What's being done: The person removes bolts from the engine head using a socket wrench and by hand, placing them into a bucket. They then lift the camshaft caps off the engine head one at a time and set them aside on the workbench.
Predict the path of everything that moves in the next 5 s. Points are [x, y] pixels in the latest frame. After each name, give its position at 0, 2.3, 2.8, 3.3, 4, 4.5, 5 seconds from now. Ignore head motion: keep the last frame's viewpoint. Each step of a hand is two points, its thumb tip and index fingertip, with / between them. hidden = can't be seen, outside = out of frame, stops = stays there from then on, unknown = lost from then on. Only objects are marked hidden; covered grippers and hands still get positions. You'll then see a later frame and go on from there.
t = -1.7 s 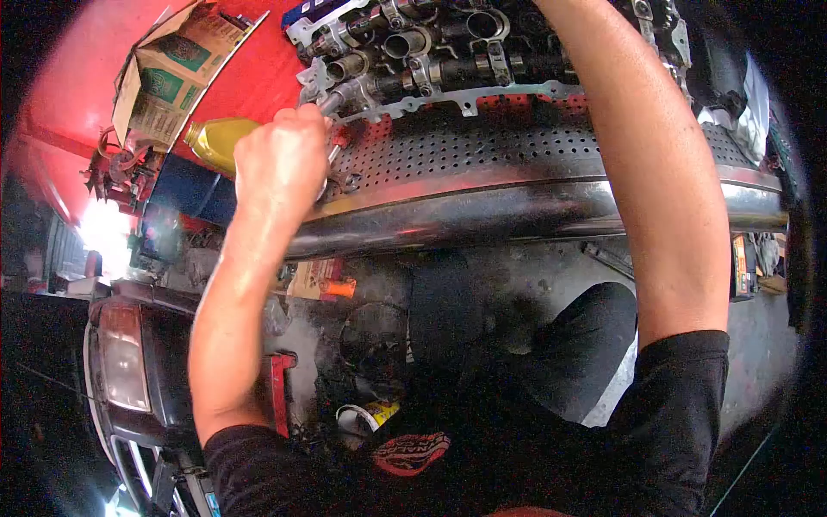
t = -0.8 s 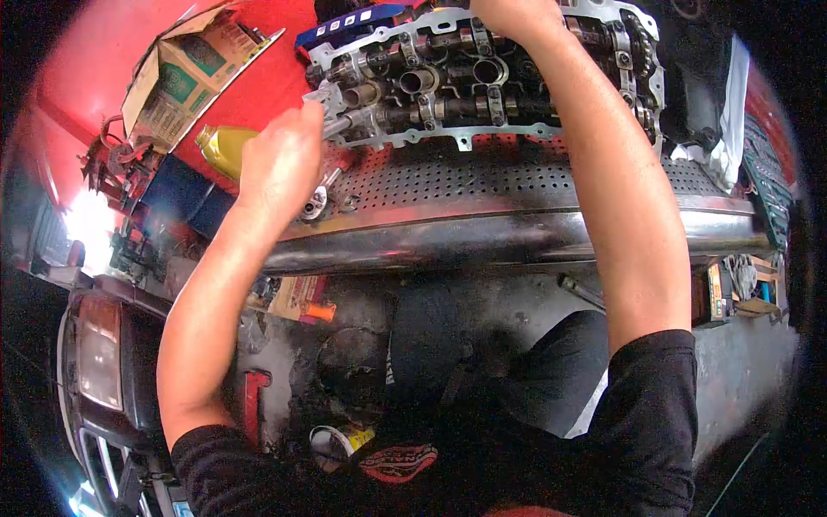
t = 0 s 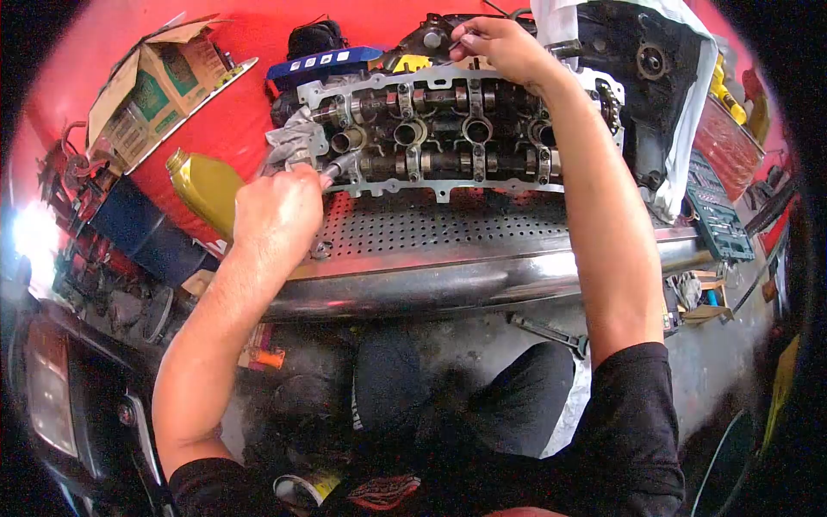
chrome socket with extension bar: [332, 172] [280, 200] [277, 213] [274, 227] stops
left hand: [313, 193]/[293, 192] [267, 215]/[258, 214] [304, 195]/[289, 192] [356, 157]/[337, 162] [358, 154]/[337, 164] [353, 159]/[339, 169] [352, 153]/[340, 172]
right hand: [459, 38]/[452, 38] [451, 48]/[458, 60] [453, 48]/[460, 54] [453, 48]/[464, 53] [447, 48]/[451, 41] [448, 57]/[449, 43] [453, 57]/[452, 50]

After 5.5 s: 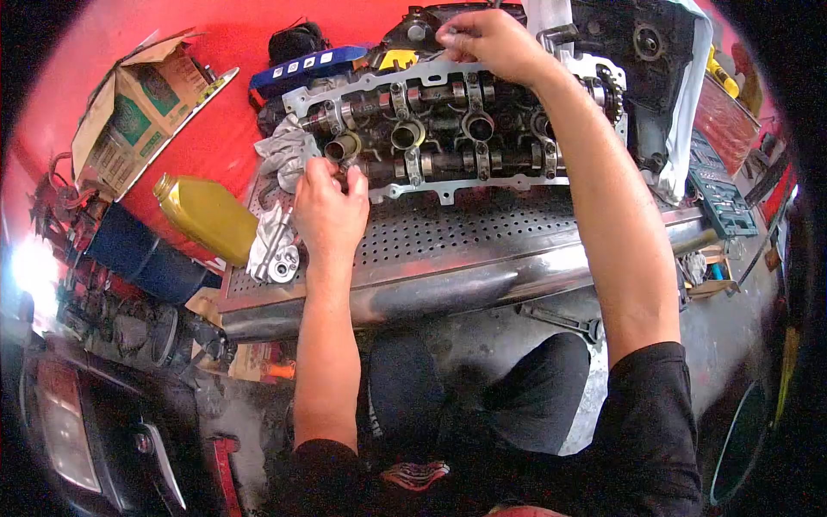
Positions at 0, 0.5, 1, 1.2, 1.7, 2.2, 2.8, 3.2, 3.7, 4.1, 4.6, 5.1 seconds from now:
steel camshaft cap bolt: [341, 176] [340, 176] [340, 176] [339, 175] [335, 175] [332, 174] [395, 116] [429, 42] [445, 44] stops
steel camshaft cap bolt: [442, 48] [459, 36] hidden hidden hidden hidden [456, 46] [451, 41] [459, 49] stops
left hand: [349, 161]/[336, 175] [350, 168]/[335, 176] [350, 165]/[335, 177] [350, 172]/[334, 180] [352, 166]/[337, 178] [331, 169]/[331, 157] [398, 113]/[392, 91] [427, 34]/[425, 30] [445, 27]/[446, 27] stops
right hand: [445, 42]/[444, 43] [461, 16]/[451, 36] [458, 18]/[455, 37] [457, 23]/[459, 41] [452, 28]/[453, 39] [452, 29]/[445, 34] [460, 35]/[447, 25] [451, 34]/[446, 30] stops

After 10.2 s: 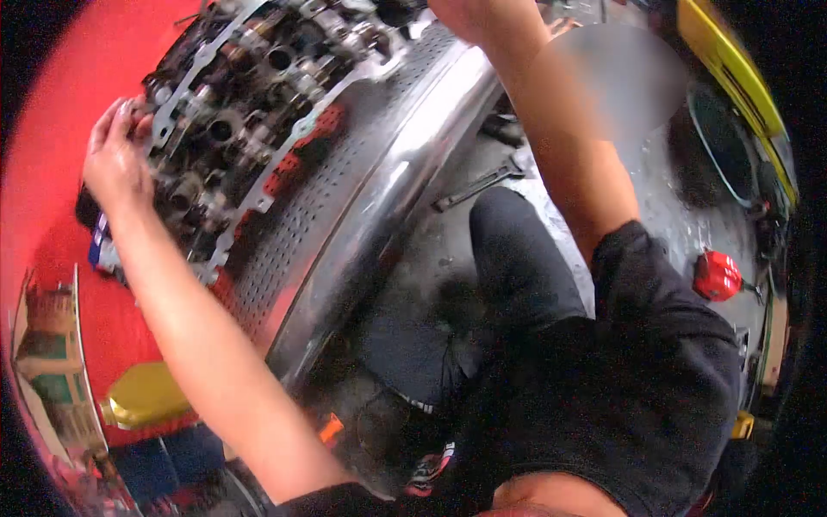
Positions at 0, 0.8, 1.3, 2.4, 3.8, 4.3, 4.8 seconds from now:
engine cylinder head: [252, 110] [251, 104] [228, 131] [224, 146] [211, 99] [251, 106] [248, 109]
left hand: [123, 108]/[123, 102] [117, 118]/[115, 109] [121, 109]/[121, 102] [143, 104]/[139, 98] [128, 108]/[110, 115] [146, 101]/[132, 100] [137, 109]/[129, 110]
right hand: outside [607, 187]/[608, 176] [611, 234]/[613, 228] [629, 261]/[626, 262] [655, 229]/[649, 221] [680, 226]/[678, 213] [698, 230]/[697, 222]

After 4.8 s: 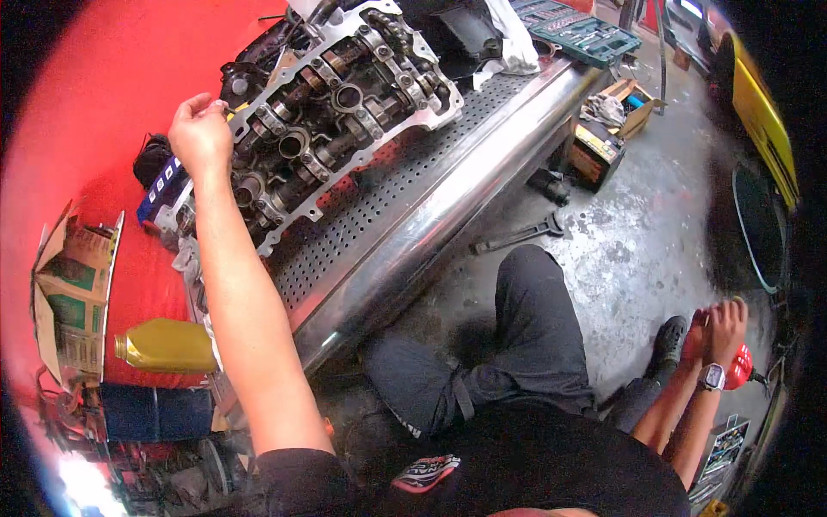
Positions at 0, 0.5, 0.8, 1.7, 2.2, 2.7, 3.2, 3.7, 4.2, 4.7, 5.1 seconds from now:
chrome socket with extension bar: hidden hidden hidden hidden [227, 337] [227, 337] [227, 337] [225, 330] [222, 323] [220, 316] [214, 326]
engine cylinder head: [317, 127] [313, 129] [312, 131] [319, 134] [329, 132] [310, 146] [311, 145] [322, 157] stops
left hand: [218, 101]/[210, 99] [219, 101]/[211, 98] [219, 101]/[213, 98] [220, 100]/[211, 99] [220, 98]/[211, 96] [210, 106]/[205, 102] [209, 110]/[203, 101] [214, 145]/[206, 145] [293, 288]/[293, 280] [222, 339]/[210, 333] [223, 349]/[220, 341]
right hand: [713, 313]/[714, 305] [627, 276]/[624, 273] [565, 221]/[564, 215] [403, 82]/[409, 77] [418, 180]/[422, 165] [362, 133]/[353, 114] [325, 169]/[301, 122] [322, 230]/[323, 163] [411, 325]/[406, 307] [436, 316]/[433, 308] [426, 331]/[426, 321]

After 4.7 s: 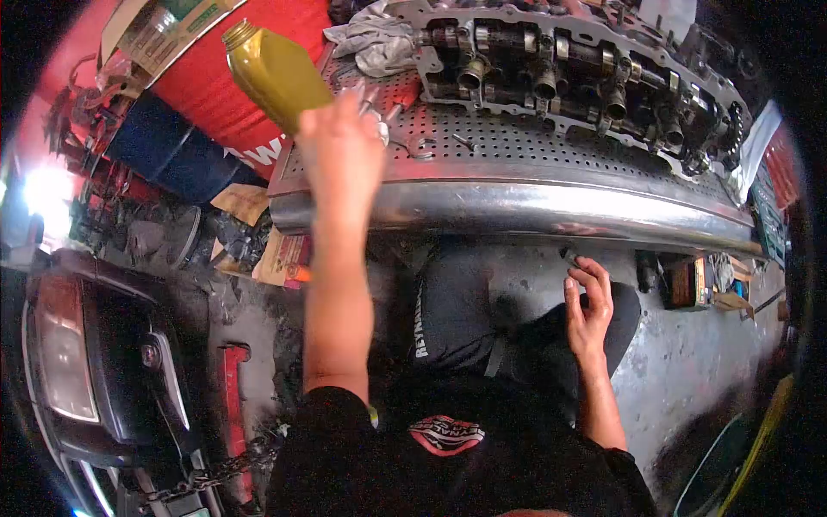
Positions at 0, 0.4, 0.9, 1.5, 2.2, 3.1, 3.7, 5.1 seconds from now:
chrome socket with extension bar: [367, 101] [328, 107] [472, 106] [690, 194] [705, 179] [601, 226] [385, 118] hidden
chrome ratchet wrench: [372, 141] [372, 141] [372, 141] [372, 141] [372, 141] [366, 124] hidden [623, 314]
small white rag: [347, 120] [347, 120] [347, 120] [393, 149] [342, 134] [355, 157] [367, 178] [367, 178]
left hand: [372, 119]/[364, 102] [332, 132]/[331, 123] [509, 176]/[497, 142] [396, 141]/[375, 111] [341, 124]/[329, 96] [356, 138]/[349, 121] [352, 122]/[366, 92] [620, 325]/[619, 291]
right hand: [570, 282]/[573, 274] [567, 289]/[571, 280] [543, 205]/[516, 182] [697, 199]/[673, 204] [704, 185]/[693, 192] [616, 251]/[607, 265] [444, 166]/[438, 125] [670, 236]/[658, 241]

